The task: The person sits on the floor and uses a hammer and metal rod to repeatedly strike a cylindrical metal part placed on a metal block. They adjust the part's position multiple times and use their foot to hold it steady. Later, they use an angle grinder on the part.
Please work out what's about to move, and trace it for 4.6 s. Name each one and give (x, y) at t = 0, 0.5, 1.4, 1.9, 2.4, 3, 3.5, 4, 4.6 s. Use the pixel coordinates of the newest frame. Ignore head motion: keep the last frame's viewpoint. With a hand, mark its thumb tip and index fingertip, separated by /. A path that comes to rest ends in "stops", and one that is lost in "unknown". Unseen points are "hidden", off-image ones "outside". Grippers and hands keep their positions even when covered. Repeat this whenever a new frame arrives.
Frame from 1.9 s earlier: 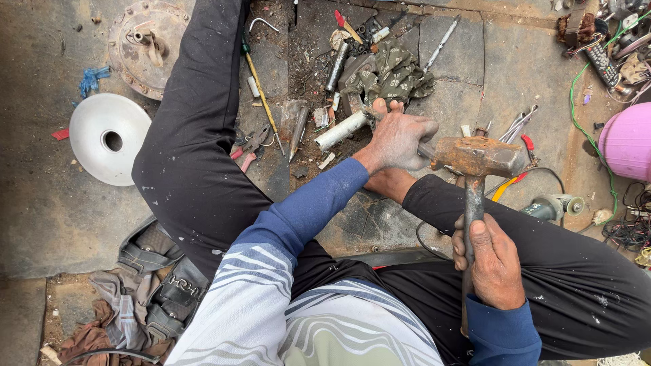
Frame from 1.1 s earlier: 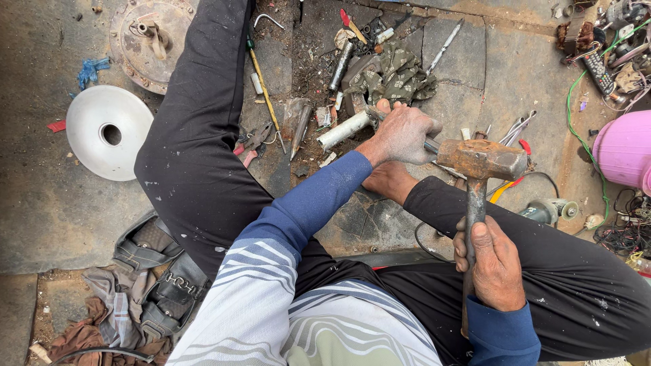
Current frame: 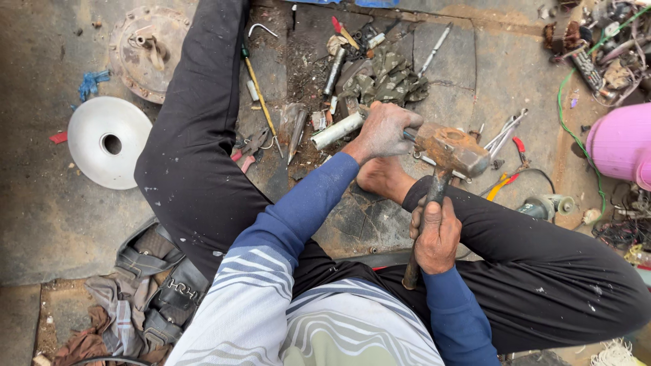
rusty sledge hammer: (440, 181) (422, 162) (429, 172) (428, 170) (433, 172) (430, 175) (421, 176) (419, 184) (416, 184)
steel chisel rod: (395, 127) (378, 117) (337, 101) (318, 121) (312, 123) (312, 116) (311, 123) (303, 115) (302, 105)
white cylindrical metal part: (339, 130) (339, 130) (339, 130) (339, 130) (347, 118) (348, 119) (347, 121) (344, 110) (343, 112)
left hand: (406, 141)/(408, 131) (400, 128)/(398, 119) (368, 101)/(358, 81) (349, 138)/(327, 118) (345, 139)/(325, 115) (340, 139)/(329, 108) (342, 140)/(329, 114) (335, 130)/(321, 111) (327, 122)/(318, 107)
right hand: (434, 199)/(420, 206) (419, 190)/(421, 204) (432, 191)/(411, 201) (431, 190)/(409, 201) (436, 190)/(414, 199) (434, 189)/(411, 201) (425, 186)/(404, 199) (423, 196)/(402, 207) (421, 193)/(401, 205)

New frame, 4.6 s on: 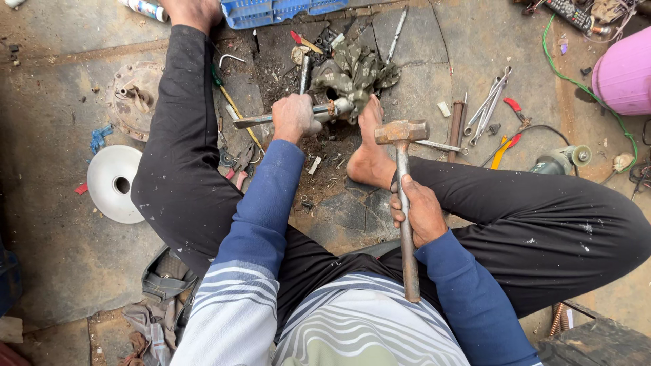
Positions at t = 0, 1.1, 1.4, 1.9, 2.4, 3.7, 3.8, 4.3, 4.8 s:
rusty sledge hammer: (402, 166) (401, 163) (397, 161) (401, 158) (403, 158) (402, 155) (402, 155) (403, 155) (412, 143)
steel chisel rod: (287, 116) (289, 113) (312, 94) (318, 61) (342, 39) (349, 42) (348, 42) (345, 42) (360, 37)
left hand: (313, 126)/(303, 114) (332, 119)/(314, 100) (340, 91)/(335, 79) (341, 61)/(328, 67) (364, 33)/(359, 51) (375, 39)/(366, 52) (375, 39)/(367, 53) (371, 39)/(363, 51) (387, 42)/(367, 58)
right hand: (408, 174)/(392, 189) (407, 172)/(391, 187) (403, 171)/(388, 189) (407, 168)/(391, 186) (408, 167)/(392, 184) (406, 166)/(390, 184) (407, 165)/(389, 183) (408, 165)/(391, 182) (417, 156)/(399, 172)

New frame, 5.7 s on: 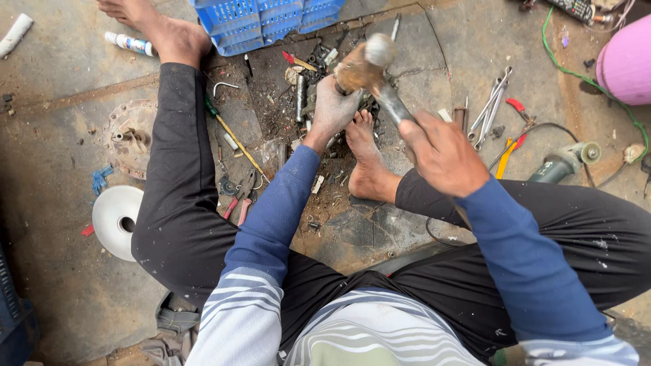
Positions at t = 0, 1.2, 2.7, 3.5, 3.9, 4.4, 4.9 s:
rusty sledge hammer: (389, 100) (423, 146) (409, 184) (405, 199) (408, 194) (420, 184) (426, 181)
steel chisel rod: (341, 89) (289, 155) (286, 128) (288, 117) (290, 121) (331, 69) (334, 81)
white cylindrical metal part: hidden (321, 136) (327, 113) (324, 110) (325, 111) (315, 116) (315, 116)
left hand: (363, 82)/(360, 81) (308, 151)/(307, 139) (307, 118)/(307, 117) (305, 115)/(306, 115) (318, 118)/(308, 99) (354, 52)/(354, 63) (358, 71)/(351, 70)
right hand: (400, 116)/(410, 134) (433, 167)/(428, 185) (421, 205)/(412, 215) (418, 220)/(419, 241) (421, 215)/(420, 237) (432, 205)/(424, 225) (436, 202)/(422, 218)

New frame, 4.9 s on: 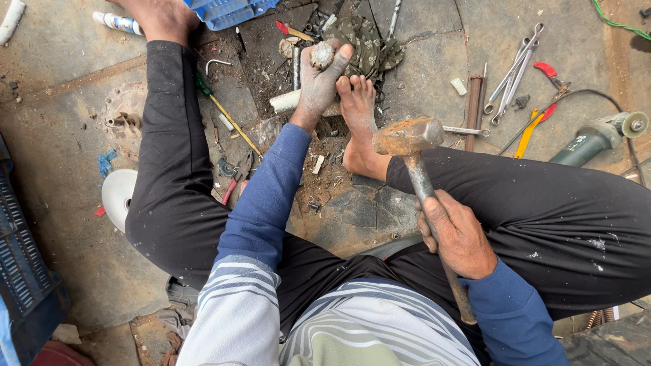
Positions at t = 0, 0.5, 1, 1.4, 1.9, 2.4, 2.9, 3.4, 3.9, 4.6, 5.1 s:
rusty sledge hammer: (418, 175) (416, 176) (422, 175) (421, 174) (463, 140) (453, 125) (460, 126) (466, 122) (465, 123) (578, 146) outside
steel chisel rod: (320, 64) (350, 76) (328, 70) (351, 72) (383, 88) (378, 95) (373, 93) (379, 93) (377, 103) (369, 93) (375, 98)
left hand: (345, 52)/(339, 51) (379, 65)/(359, 83) (357, 55)/(345, 72) (378, 62)/(366, 76) (404, 89)/(396, 83) (396, 91)/(392, 82) (395, 85)/(384, 82) (393, 89)/(389, 81) (404, 103)/(387, 99) (384, 94)/(378, 86) (391, 94)/(381, 86)
right hand: (428, 199)/(414, 214) (427, 199)/(414, 216) (431, 196)/(417, 211) (430, 196)/(417, 210) (469, 167)/(450, 179) (463, 160)/(447, 171) (459, 152)/(451, 169) (456, 144)/(451, 158) (462, 153)/(443, 162) (474, 163)/(461, 167) (504, 157)/(486, 157)

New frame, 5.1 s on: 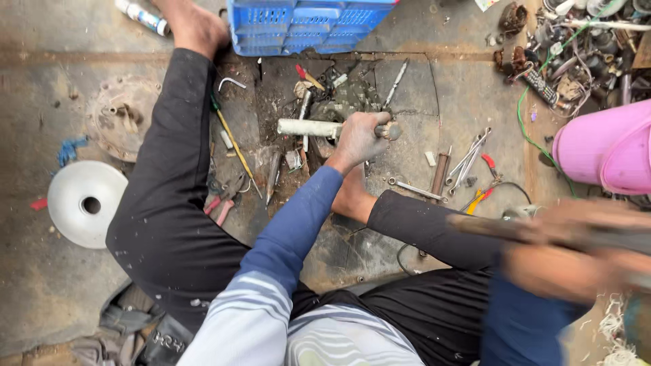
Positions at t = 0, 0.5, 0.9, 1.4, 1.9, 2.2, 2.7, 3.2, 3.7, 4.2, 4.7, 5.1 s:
rusty sledge hammer: (605, 240) (606, 246) (606, 250) (600, 256) (599, 247) (434, 183) (474, 199) (460, 235) (454, 232) (439, 218) (430, 211) (428, 211)
steel chisel rod: (376, 131) (374, 129) (371, 130) (367, 128) (366, 132) (368, 143) (327, 149) (268, 142) (266, 138) (261, 141) (257, 135) (259, 119)
left hand: (391, 130)/(384, 123) (390, 128)/(382, 123) (390, 127)/(381, 125) (381, 129)/(374, 128) (384, 125)/(375, 124) (388, 129)/(374, 130) (340, 142)/(335, 138) (286, 126)/(297, 111) (292, 133)/(294, 113) (295, 136)/(286, 116) (295, 133)/(280, 124) (292, 124)/(269, 110)
right hand: (498, 187)/(480, 187) (515, 194)/(486, 198) (587, 235)/(544, 220) (547, 207)/(513, 208) (619, 249)/(572, 235) (419, 195)/(412, 214) (472, 228)/(445, 232) (464, 266)/(434, 266) (458, 263)/(431, 267) (447, 246)/(419, 256) (438, 236)/(414, 250) (435, 236)/(411, 250)

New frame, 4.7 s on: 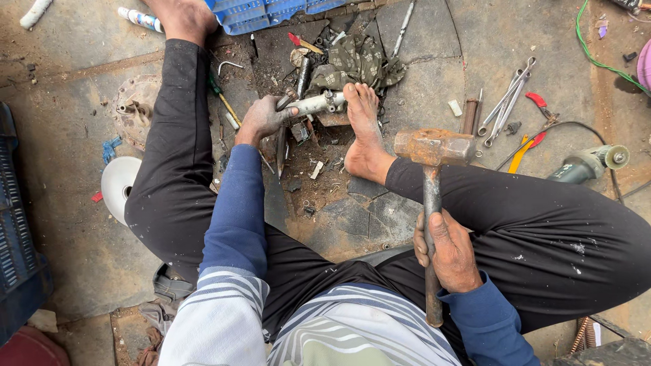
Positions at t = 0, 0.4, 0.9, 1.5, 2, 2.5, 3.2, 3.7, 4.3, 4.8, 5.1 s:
rusty sledge hammer: (432, 185) (430, 185) (435, 180) (445, 177) (435, 167) (419, 116) (439, 122) (429, 150) (443, 150) (452, 152) (451, 149)
steel chisel rod: (264, 120) (263, 104) (286, 78) (319, 76) (325, 72) (365, 92) (312, 62) (276, 144) (303, 86) (368, 120) (379, 129)
white cylindrical metal part: (313, 105) (312, 104) (303, 105) (303, 105) (303, 105) (303, 105) (303, 105) (318, 120) (303, 118) stops
left hand: (300, 113)/(287, 106) (295, 105)/(274, 93) (315, 59)/(316, 64) (343, 62)/(337, 62) (360, 64)/(344, 78) (378, 93)/(376, 84) (331, 71)/(316, 73) (314, 139)/(299, 127) (335, 75)/(324, 89) (403, 121)/(374, 123) (399, 132)/(391, 129)
right hand: (438, 212)/(417, 228) (436, 212)/(415, 228) (441, 205)/(419, 220) (444, 202)/(425, 217) (434, 195)/(421, 211) (412, 150)/(418, 165) (439, 159)/(428, 172) (433, 181)/(422, 196) (447, 179)/(430, 195) (456, 179)/(438, 194) (456, 178)/(440, 194)

